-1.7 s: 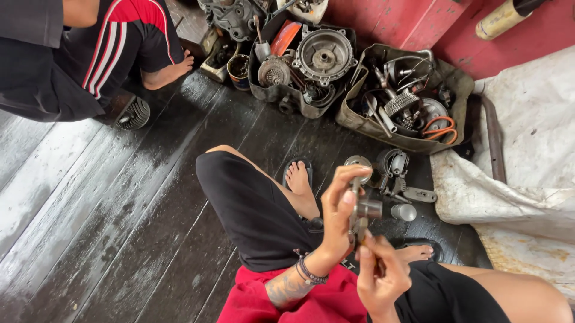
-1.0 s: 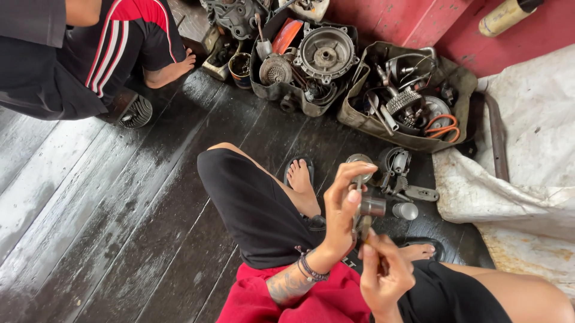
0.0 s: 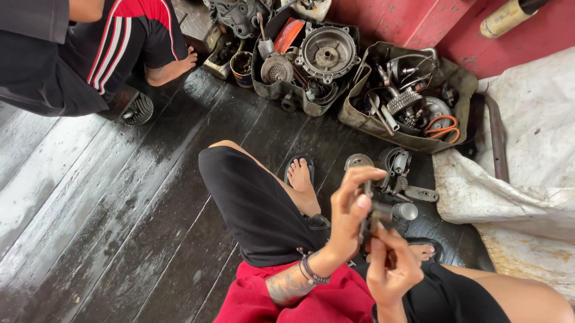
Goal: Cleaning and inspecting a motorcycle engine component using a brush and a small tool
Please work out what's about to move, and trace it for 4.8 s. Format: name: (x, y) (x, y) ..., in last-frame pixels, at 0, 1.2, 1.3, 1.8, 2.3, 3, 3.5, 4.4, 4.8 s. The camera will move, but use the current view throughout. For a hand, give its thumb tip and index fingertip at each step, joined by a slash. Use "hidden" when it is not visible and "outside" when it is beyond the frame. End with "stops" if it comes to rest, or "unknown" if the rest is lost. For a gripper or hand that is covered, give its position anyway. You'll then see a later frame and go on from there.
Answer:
perforated metal disc with hub: (370, 211) (362, 210) (348, 202) (351, 204) (325, 196) (326, 195) (329, 198) (360, 197) (373, 200)
yellow-handled wire brush: (382, 246) (372, 246) (360, 248) (363, 236) (350, 229) (346, 233) (349, 233) (370, 235) (400, 240)
left hand: (364, 196)/(383, 178) (355, 202)/(374, 177) (338, 189)/(359, 170) (345, 192)/(363, 174) (308, 185)/(330, 164) (308, 179)/(333, 159) (305, 180)/(336, 163) (344, 189)/(359, 167) (356, 192)/(377, 173)
right hand: (378, 235)/(376, 231) (368, 242)/(366, 235) (357, 249)/(354, 242) (366, 232)/(362, 224) (345, 221)/(339, 218) (340, 233)/(336, 227) (343, 230)/(338, 227) (362, 232)/(358, 229) (384, 238)/(373, 233)

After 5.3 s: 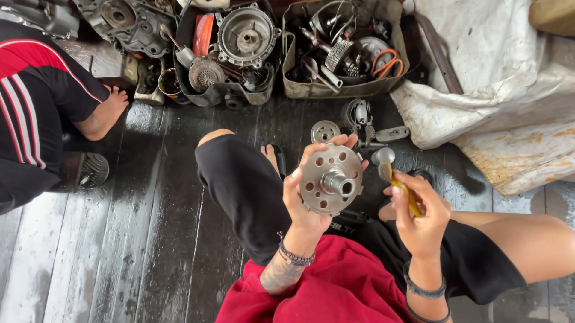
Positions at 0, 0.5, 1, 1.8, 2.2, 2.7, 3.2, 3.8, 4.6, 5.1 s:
perforated metal disc with hub: (331, 179) (346, 193) (353, 202) (391, 210) (389, 213) (374, 210) (375, 210) (356, 203) stops
yellow-handled wire brush: (402, 190) (388, 194) (385, 207) (401, 214) (389, 215) (389, 209) (394, 200) (372, 205) (388, 192) (377, 200)
left hand: (296, 169)/(326, 150) (312, 201)/(337, 157) (323, 209)/(353, 179) (371, 225)/(399, 193) (373, 226)/(397, 193) (351, 222)/(381, 188) (358, 224)/(381, 189) (332, 214)/(364, 181) (334, 221)/(368, 179) (338, 224)/(368, 179)
right hand: (395, 186)/(392, 172) (388, 195)/(390, 185) (382, 209)/(384, 198) (395, 209)/(398, 221) (383, 211)/(389, 223) (388, 205)/(393, 223) (393, 198)/(395, 209) (369, 201)/(377, 214) (385, 189)/(387, 196) (375, 194)/(380, 206)

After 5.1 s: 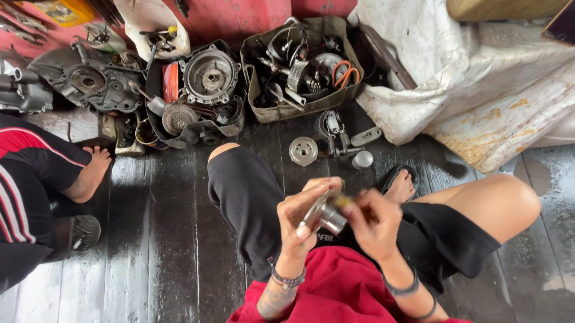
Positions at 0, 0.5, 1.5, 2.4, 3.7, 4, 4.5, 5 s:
perforated metal disc with hub: (322, 212) (319, 212) (318, 195) (348, 199) (356, 223) (355, 229) (350, 226) (314, 206)
yellow-handled wire brush: (349, 205) (348, 210) (374, 215) (407, 194) (406, 206) (396, 208) (391, 209) (408, 180)
left hand: (307, 238)/(329, 189) (293, 230)/(321, 186) (281, 197)/(302, 154) (307, 207)/(354, 184) (327, 250)/(366, 197) (334, 261)/(370, 208) (331, 257)/(366, 206) (271, 231)/(308, 166)
right hand: (345, 200)/(354, 210) (342, 207)/(351, 217) (369, 213)/(369, 223) (398, 190)/(399, 185) (386, 235)/(393, 216) (366, 244)/(380, 220) (356, 247)/(375, 224) (401, 178)/(399, 175)

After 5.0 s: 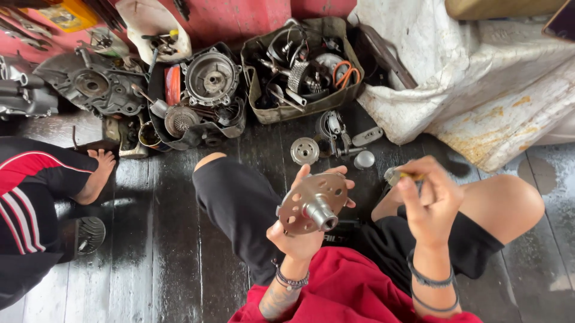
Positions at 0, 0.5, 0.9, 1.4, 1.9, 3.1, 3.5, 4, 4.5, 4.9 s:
perforated metal disc with hub: (313, 204) (303, 195) (302, 190) (301, 191) (308, 189) (298, 181) (283, 193) (288, 193) stops
yellow-handled wire brush: (407, 177) (376, 222) (356, 223) (352, 228) (342, 216) (336, 213) (327, 221) (327, 218) (337, 231) (334, 229)
left hand: (270, 229)/(307, 164) (272, 215)/(294, 158) (265, 198)/(284, 158) (266, 201)/(284, 160) (279, 198)/(293, 157) (279, 186)/(288, 150) (262, 207)/(274, 161) (263, 207)/(279, 160) (270, 207)/(286, 159) (268, 211)/(281, 160)
right hand: (399, 175)/(398, 172) (372, 206)/(366, 208) (353, 219)/(352, 224) (348, 226)/(346, 229) (338, 219)/(333, 203) (336, 211)/(324, 205) (327, 220)/(316, 214) (330, 221)/(318, 208) (335, 229)/(326, 221) (332, 230)/(322, 219)

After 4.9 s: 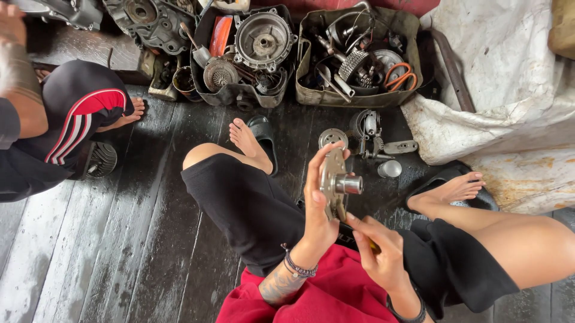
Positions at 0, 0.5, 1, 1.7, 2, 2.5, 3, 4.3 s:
yellow-handled wire brush: (359, 231) (362, 228) (356, 224) (361, 222) (352, 224) (362, 219) (353, 228) (346, 224)
left hand: (316, 196)/(333, 147) (320, 199)/(336, 152) (313, 201)/(325, 153) (319, 210)/(334, 158) (306, 205)/(323, 151) (332, 202)/(343, 157) (323, 197)/(332, 155) (322, 192)/(324, 153)
right hand: (356, 231)/(349, 218) (359, 227)/(353, 214) (354, 223)/(346, 209) (358, 220)/(352, 209) (351, 226)/(344, 214) (358, 213)/(352, 202) (352, 226)/(345, 216) (345, 228)/(341, 214)

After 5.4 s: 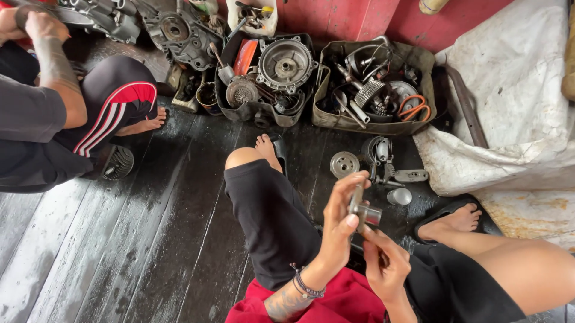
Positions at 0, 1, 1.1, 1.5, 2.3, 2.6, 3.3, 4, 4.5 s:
perforated metal disc with hub: (358, 211) (369, 215) (364, 211) (362, 208) (386, 222) (374, 223) (392, 247) (369, 220) (342, 199)
yellow-handled wire brush: (373, 242) (372, 257) (367, 258) (365, 255) (380, 254) (376, 254) (385, 278) (372, 262) (485, 309)
left hand: (356, 217)/(363, 180) (366, 213)/(373, 186) (363, 210)/(368, 180) (360, 204)/(366, 176) (386, 222)/(389, 185) (370, 226)/(372, 185) (385, 256)/(400, 208) (359, 231)/(370, 187) (323, 197)/(333, 166)
right hand: (371, 240)/(366, 232) (369, 251)/(366, 237) (365, 257)/(361, 245) (361, 253)/(357, 240) (374, 254)/(374, 239) (373, 253)/(370, 238) (389, 274)/(377, 260) (369, 254)/(363, 244) (464, 291)/(484, 295)

